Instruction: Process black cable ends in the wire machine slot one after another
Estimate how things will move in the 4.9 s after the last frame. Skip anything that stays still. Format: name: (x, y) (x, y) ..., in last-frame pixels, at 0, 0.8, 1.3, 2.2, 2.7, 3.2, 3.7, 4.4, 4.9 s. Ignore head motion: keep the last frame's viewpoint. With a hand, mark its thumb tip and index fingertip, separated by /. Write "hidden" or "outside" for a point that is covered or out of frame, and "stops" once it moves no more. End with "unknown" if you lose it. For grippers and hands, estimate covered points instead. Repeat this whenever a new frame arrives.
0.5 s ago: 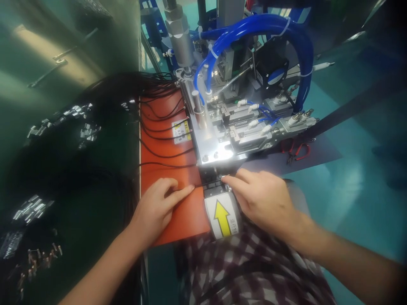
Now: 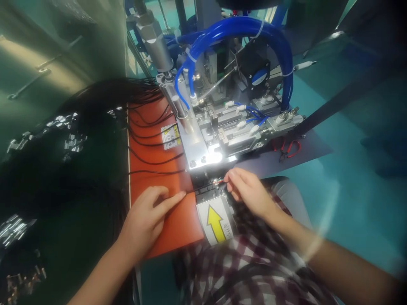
thin black cable: (189, 192) (182, 193) (176, 192) (175, 173) (175, 172) (175, 173) (172, 176) (157, 201) (157, 201)
left hand: (158, 204)/(183, 193) (165, 202)/(176, 199) (165, 200)/(177, 194) (176, 176)/(173, 167) (175, 172)/(172, 163) (175, 177)/(171, 169) (168, 188)/(171, 181) (83, 194)/(77, 183) (98, 179)/(90, 170)
right hand: (229, 171)/(227, 184) (245, 185)/(245, 199) (263, 219)/(266, 229) (214, 288)/(227, 297) outside outside outside outside outside

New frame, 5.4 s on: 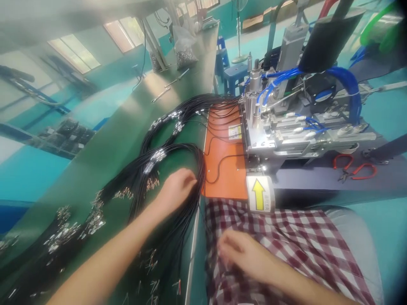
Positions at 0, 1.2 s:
thin black cable: (215, 258) (267, 212)
left hand: (195, 180)/(194, 182) (260, 212)/(261, 222)
right hand: (216, 247)/(220, 250) (291, 189)/(293, 202)

